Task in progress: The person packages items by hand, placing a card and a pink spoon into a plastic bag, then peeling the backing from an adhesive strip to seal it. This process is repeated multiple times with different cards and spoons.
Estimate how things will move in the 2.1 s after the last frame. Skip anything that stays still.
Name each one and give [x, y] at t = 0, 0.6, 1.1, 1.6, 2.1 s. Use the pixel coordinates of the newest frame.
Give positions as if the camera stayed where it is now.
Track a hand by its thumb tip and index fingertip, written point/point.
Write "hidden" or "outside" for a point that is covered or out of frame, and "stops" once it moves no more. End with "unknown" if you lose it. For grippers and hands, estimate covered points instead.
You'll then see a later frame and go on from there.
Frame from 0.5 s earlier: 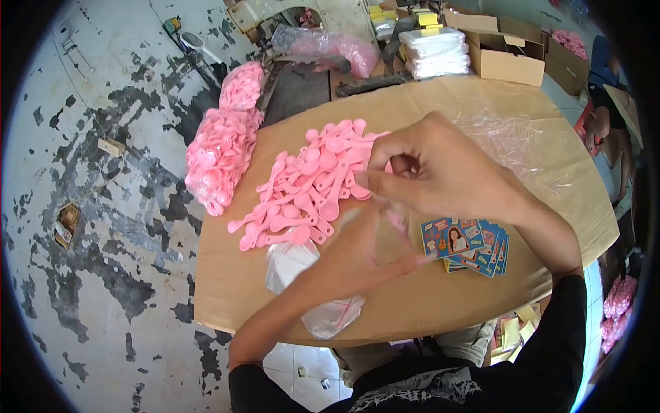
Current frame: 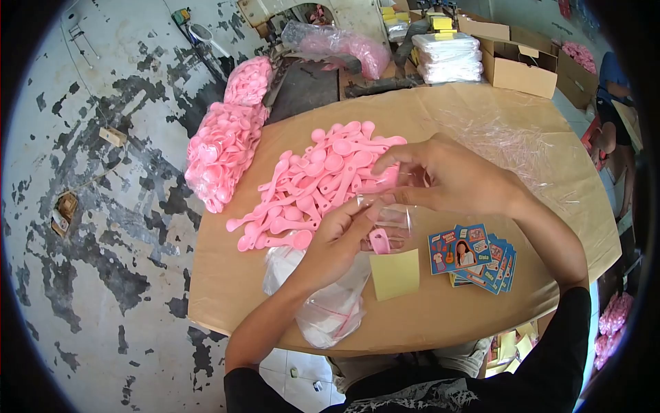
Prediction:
clear plastic bag with yellow-backed card and pink spoon: [392, 248] [388, 263] [386, 272] [381, 236] [388, 232]
left hand: [378, 213]/[392, 196] [381, 226]/[395, 216] [386, 238]/[392, 235] [360, 191]/[380, 182] [363, 191]/[384, 181]
right hand: [400, 192]/[383, 168] [386, 211]/[381, 199] [397, 214]/[395, 209] [473, 98]/[458, 101] [403, 211]/[398, 199]

